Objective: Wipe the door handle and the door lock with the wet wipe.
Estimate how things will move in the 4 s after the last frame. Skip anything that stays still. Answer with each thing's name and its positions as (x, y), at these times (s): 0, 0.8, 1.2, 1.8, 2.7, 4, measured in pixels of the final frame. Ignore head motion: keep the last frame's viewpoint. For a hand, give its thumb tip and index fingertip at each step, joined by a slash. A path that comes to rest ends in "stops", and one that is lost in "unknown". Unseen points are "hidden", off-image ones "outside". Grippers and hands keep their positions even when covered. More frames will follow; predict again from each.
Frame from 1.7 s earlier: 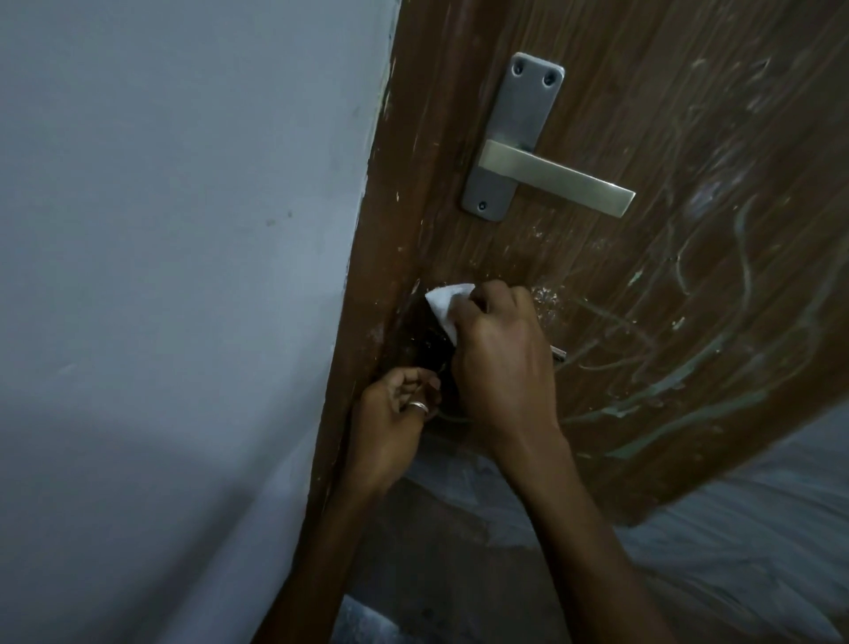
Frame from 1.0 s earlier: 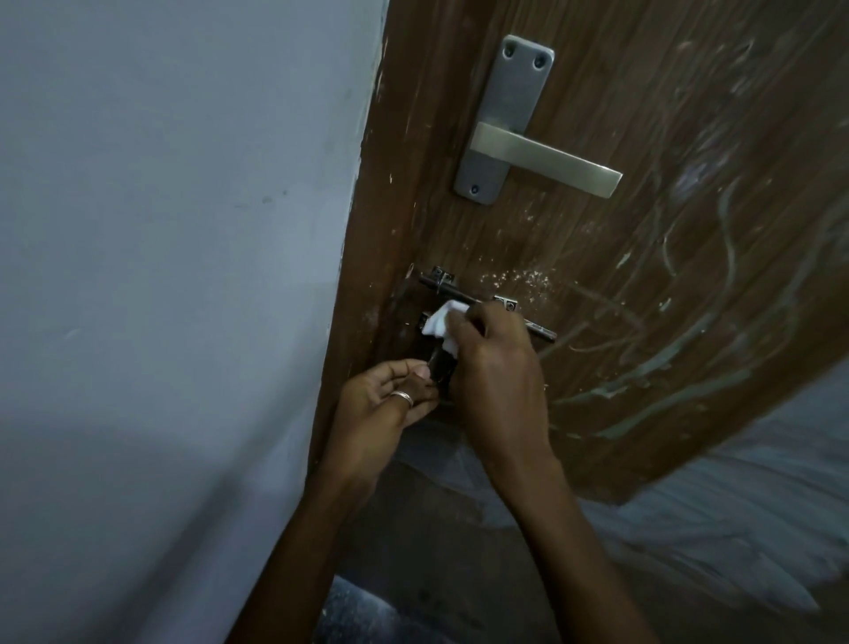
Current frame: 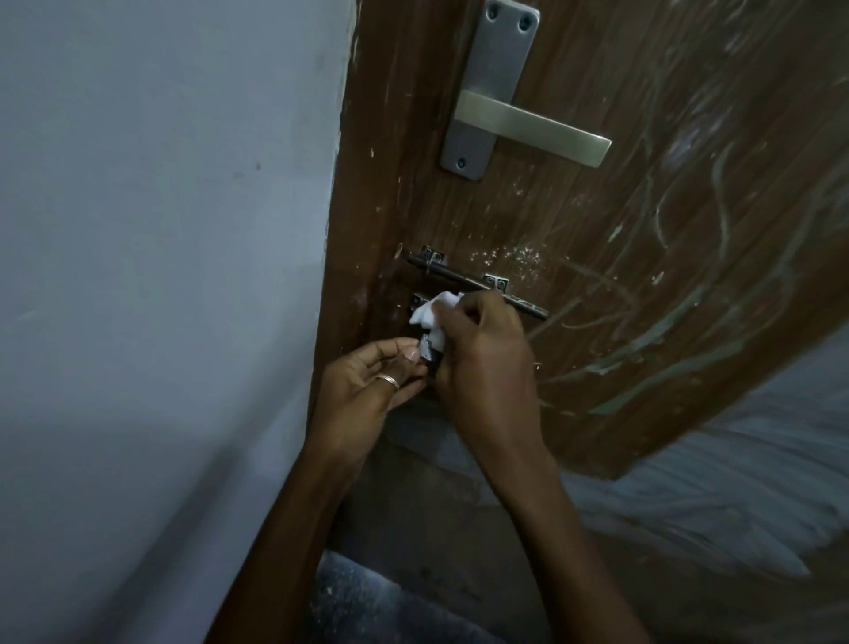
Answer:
white wet wipe: (431, 319) (432, 362) (432, 311) (438, 302) (497, 290) (501, 294)
metal slide bolt with slotted hasp: (434, 351) (450, 319) (430, 336) (431, 336) (450, 323) (450, 324)
left hand: (413, 356)/(422, 342) (411, 363)/(419, 343) (417, 357)/(430, 346) (394, 318)/(426, 341) (426, 345)/(431, 343) (425, 346)/(429, 342)
right hand: (442, 341)/(440, 312) (444, 366)/(436, 349) (433, 332)/(429, 301) (439, 327)/(443, 299) (517, 323)/(509, 296) (522, 328)/(516, 291)

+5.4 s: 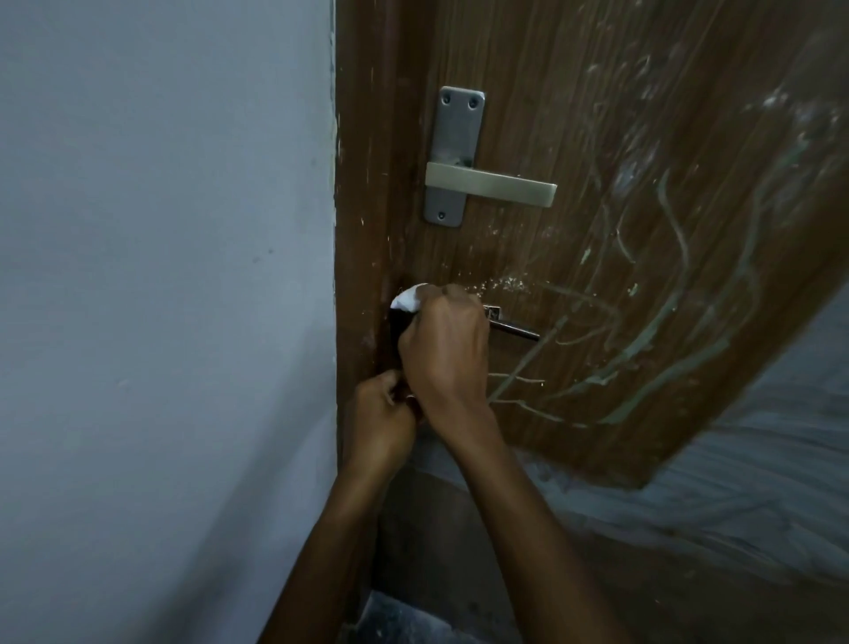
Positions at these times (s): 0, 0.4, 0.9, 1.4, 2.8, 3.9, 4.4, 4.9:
white wet wipe: (409, 299) (412, 295) (442, 293) (473, 314) (500, 349) (476, 236) (470, 249) (448, 311)
metal slide bolt with slotted hasp: hidden hidden (441, 354) (445, 354) (475, 271) (461, 270) (457, 277) (476, 264)
left hand: (415, 387)/(432, 387) (417, 386)/(433, 382) (433, 376)/(436, 373) (432, 370)/(430, 358) (464, 251)/(463, 223) (435, 268)/(464, 227) (438, 278)/(458, 241) (423, 261)/(468, 226)
right hand: (425, 318)/(406, 292) (429, 316)/(408, 290) (458, 297)/(451, 297) (485, 316)/(468, 304) (520, 353)/(508, 333) (486, 269)/(490, 228) (478, 284)/(481, 239) (460, 344)/(459, 307)

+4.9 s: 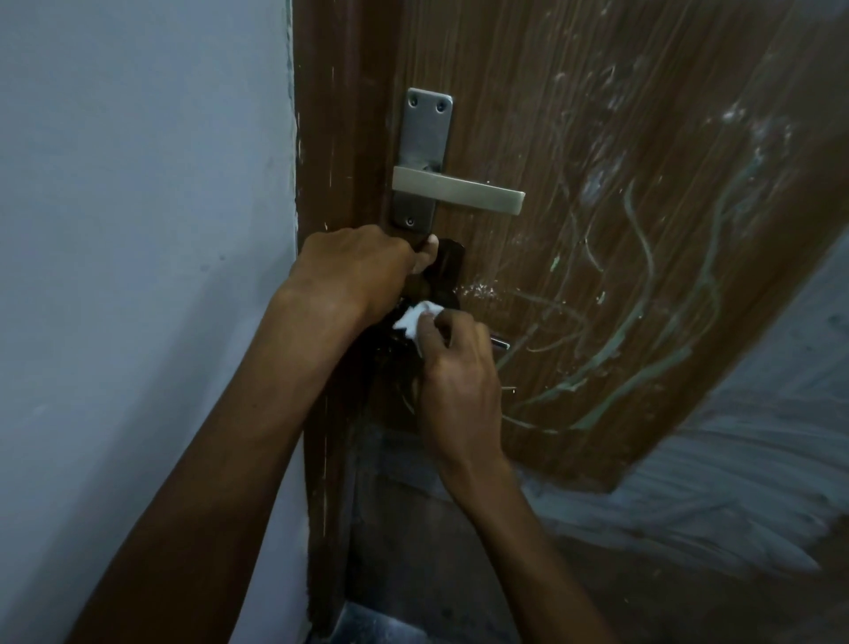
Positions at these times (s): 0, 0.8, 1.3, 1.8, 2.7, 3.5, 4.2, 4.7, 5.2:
white wet wipe: (418, 319) (404, 313) (461, 329) (525, 343) (415, 315) (437, 324) (441, 320) (429, 330) (413, 311)
left hand: (391, 267)/(438, 231) (400, 274)/(416, 249) (389, 272)/(446, 219) (387, 276)/(441, 222) (400, 266)/(427, 239) (405, 270)/(442, 220) (403, 268)/(441, 220) (398, 264)/(434, 234) (400, 279)/(415, 257)
right hand: (430, 352)/(429, 314) (421, 345)/(413, 313) (474, 362)/(472, 323) (548, 374)/(544, 336) (438, 335)/(440, 304) (433, 334)/(433, 324) (434, 332)/(430, 324) (426, 341)/(426, 331) (407, 323)/(407, 317)

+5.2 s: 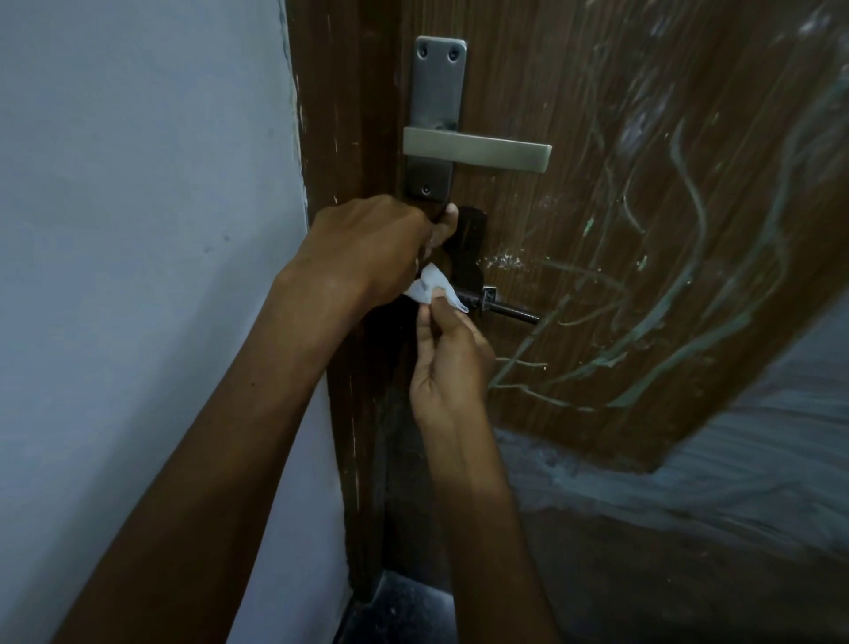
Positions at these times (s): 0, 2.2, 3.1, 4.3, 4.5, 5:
white wet wipe: (434, 287) hidden (506, 350) (464, 267) (463, 272) (471, 284)
metal slide bolt with slotted hasp: (467, 243) (468, 245) (449, 272) (426, 337) stops
left hand: (418, 253)/(434, 229) (460, 233)/(443, 241) (470, 272)/(432, 234) (438, 363)/(427, 342) stops
right hand: (427, 299)/(427, 293) (390, 296)/(407, 274) (511, 354)/(508, 330) (486, 289)/(474, 275) (503, 308)/(470, 270) (507, 315)/(488, 278)

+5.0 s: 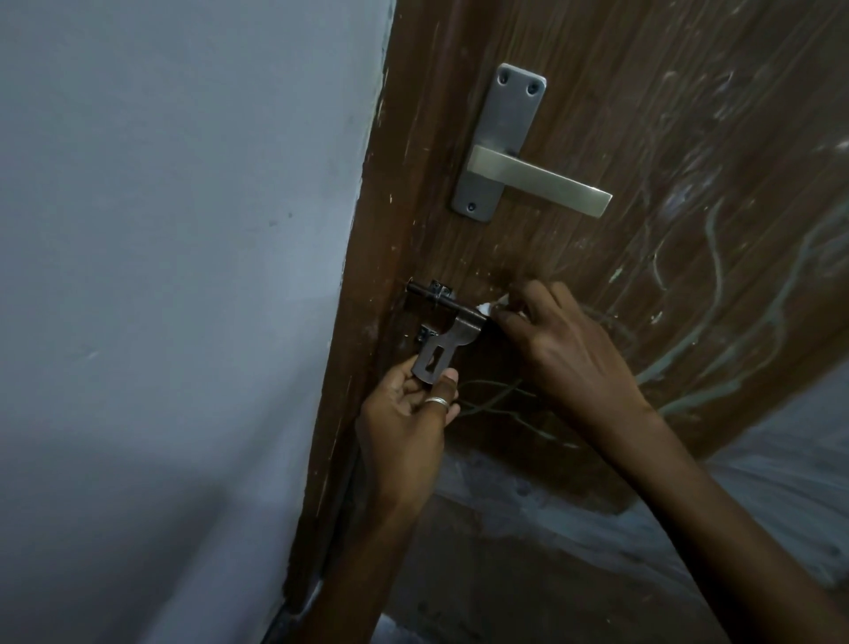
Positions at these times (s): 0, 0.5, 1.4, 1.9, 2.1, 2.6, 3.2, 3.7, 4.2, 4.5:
white wet wipe: (491, 307) (443, 282) (452, 290) (461, 250) (446, 280) (446, 293) (411, 296) (409, 276) (446, 304) (437, 330)
metal slide bolt with slotted hasp: (443, 351) (433, 357) (435, 357) (438, 353) (431, 351) (432, 352) (438, 364) (423, 372) (436, 358) (433, 361)
left hand: (451, 377)/(442, 352) (449, 378)/(437, 349) (452, 377)/(434, 347) (455, 375)/(438, 345) (450, 370)/(433, 341) (448, 373)/(434, 344) (440, 377)/(440, 346) (418, 384)/(425, 343) (428, 364)/(426, 347) (427, 367)/(429, 346)
right hand: (521, 343)/(507, 304) (465, 297)/(461, 280) (477, 305)/(450, 280) (477, 242)/(472, 225) (469, 290)/(459, 274) (477, 306)/(459, 292) (425, 294)/(424, 288) (437, 303)/(434, 315) (449, 286)/(447, 290) (451, 368)/(451, 336)

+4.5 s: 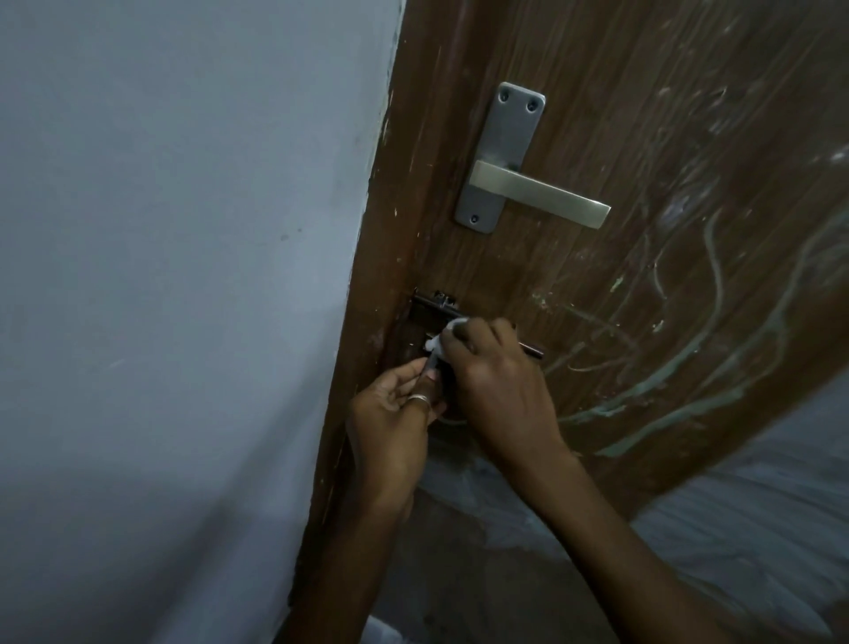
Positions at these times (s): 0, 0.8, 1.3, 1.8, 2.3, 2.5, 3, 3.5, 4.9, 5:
white wet wipe: (442, 339) (473, 308) (439, 338) (534, 385) (530, 344) (490, 387) (412, 345) hidden (435, 350) (441, 342)
metal slide bolt with slotted hasp: (438, 369) (452, 358) (438, 372) (470, 325) (495, 275) stops
left hand: (432, 375)/(434, 354) (434, 379)/(430, 359) (430, 382)/(435, 359) (458, 322)/(451, 292) (473, 271)/(489, 241) (469, 279)/(491, 243) (439, 289)/(480, 251) (450, 284)/(483, 250) (406, 358)/(413, 327) (410, 353)/(415, 323)
right hand: (456, 375)/(456, 345) (482, 331)/(480, 306) (444, 373)/(445, 344) (557, 395)/(547, 369) (539, 382)/(546, 345) (512, 404)/(505, 385) (430, 363)/(419, 338) (414, 374)/(415, 348) (443, 377)/(437, 357) (452, 365)/(446, 346)

